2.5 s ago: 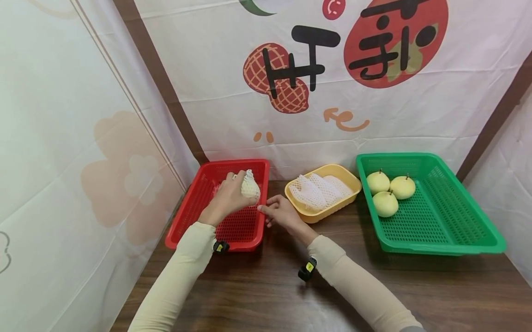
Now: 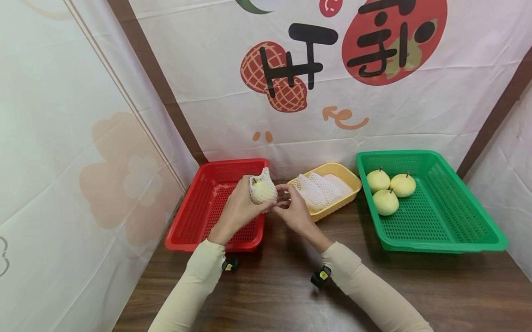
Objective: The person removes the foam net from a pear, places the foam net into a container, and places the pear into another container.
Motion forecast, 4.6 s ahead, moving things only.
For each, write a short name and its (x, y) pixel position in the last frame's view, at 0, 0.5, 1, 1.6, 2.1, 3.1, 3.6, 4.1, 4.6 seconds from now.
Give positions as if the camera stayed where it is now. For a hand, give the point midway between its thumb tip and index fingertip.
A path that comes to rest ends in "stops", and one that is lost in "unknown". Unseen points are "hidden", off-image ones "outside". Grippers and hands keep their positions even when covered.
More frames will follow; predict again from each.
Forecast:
pale yellow pear: (263, 192) (266, 193) (274, 194) (282, 196) (285, 197) (298, 203) (304, 206) (310, 211) (315, 218)
white foam net sleeve: (264, 190) (267, 191) (275, 192) (282, 194) (285, 195) (298, 201) (304, 204) (310, 209) (315, 216)
left hand: (255, 191) (256, 191) (262, 193) (269, 195) (273, 197) (284, 203) (291, 206) (296, 211) (302, 218)
right hand: (262, 197) (266, 196) (275, 196) (282, 198) (286, 199) (298, 207) (303, 210) (310, 214) (315, 222)

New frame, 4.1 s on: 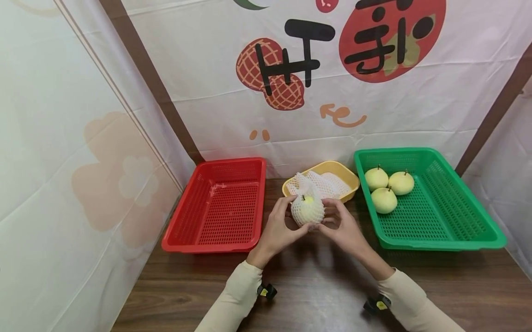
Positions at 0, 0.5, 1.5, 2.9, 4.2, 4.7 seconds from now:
pale yellow pear: (308, 210) (313, 218) (317, 234) (316, 239) stops
white foam net sleeve: (308, 208) (313, 216) (317, 233) (316, 237) (314, 241) (313, 240)
left hand: (294, 211) (299, 218) (304, 233) (303, 240) stops
right hand: (307, 213) (313, 221) (316, 236) (314, 241) (306, 226) (309, 233)

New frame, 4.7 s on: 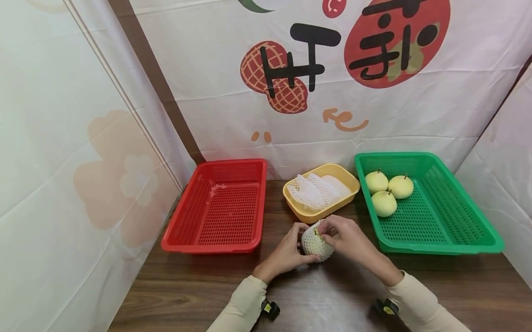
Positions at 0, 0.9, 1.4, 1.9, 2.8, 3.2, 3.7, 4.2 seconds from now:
right hand: (310, 235) (303, 240) (304, 239) (303, 241) (302, 242) (302, 242) (304, 240) (306, 237)

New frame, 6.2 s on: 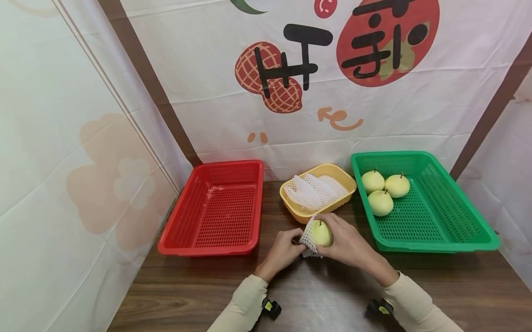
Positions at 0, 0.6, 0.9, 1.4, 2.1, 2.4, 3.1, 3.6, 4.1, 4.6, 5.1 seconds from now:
pale yellow pear: (322, 234) (321, 233) (321, 233) (322, 232) (323, 231) (325, 231) (326, 228) (328, 225) (333, 222) (341, 218) (348, 215)
white foam net sleeve: (308, 240) (308, 240) (308, 240) (308, 240) (309, 241) (310, 241) (310, 240) (312, 240) (314, 238) (317, 237) (319, 233)
right hand: (305, 232) (305, 232) (304, 232) (305, 231) (307, 230) (308, 230) (310, 226) (313, 223) (318, 220) (325, 216) (332, 213)

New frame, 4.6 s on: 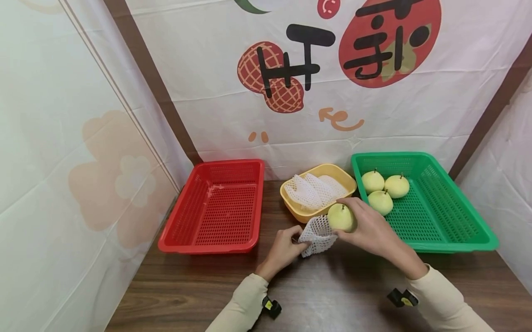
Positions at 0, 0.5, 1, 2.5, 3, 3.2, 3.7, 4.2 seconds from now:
pale yellow pear: (341, 218) (348, 215) (353, 213) (367, 204) (371, 201) (373, 200) (381, 196) (389, 193)
white foam net sleeve: (317, 236) (319, 233) (317, 228) (312, 214) (313, 208) (313, 206) (313, 199) (316, 193)
left hand: (297, 242) (298, 239) (295, 236) (295, 220) (296, 211) (297, 211) (297, 206) (299, 203)
right hand: (326, 215) (333, 213) (337, 210) (352, 200) (355, 197) (358, 196) (365, 192) (372, 191)

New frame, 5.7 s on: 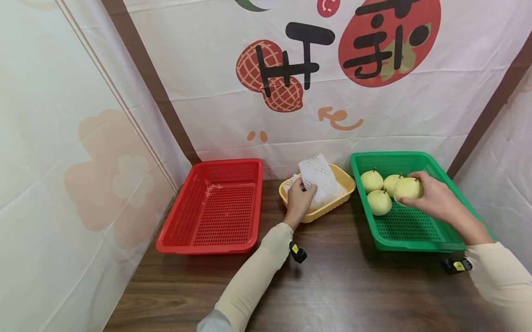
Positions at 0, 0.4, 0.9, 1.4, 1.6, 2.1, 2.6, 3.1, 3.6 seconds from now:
left hand: (303, 183) (306, 181) (305, 178) (306, 175) (308, 175) (315, 186) (318, 190) stops

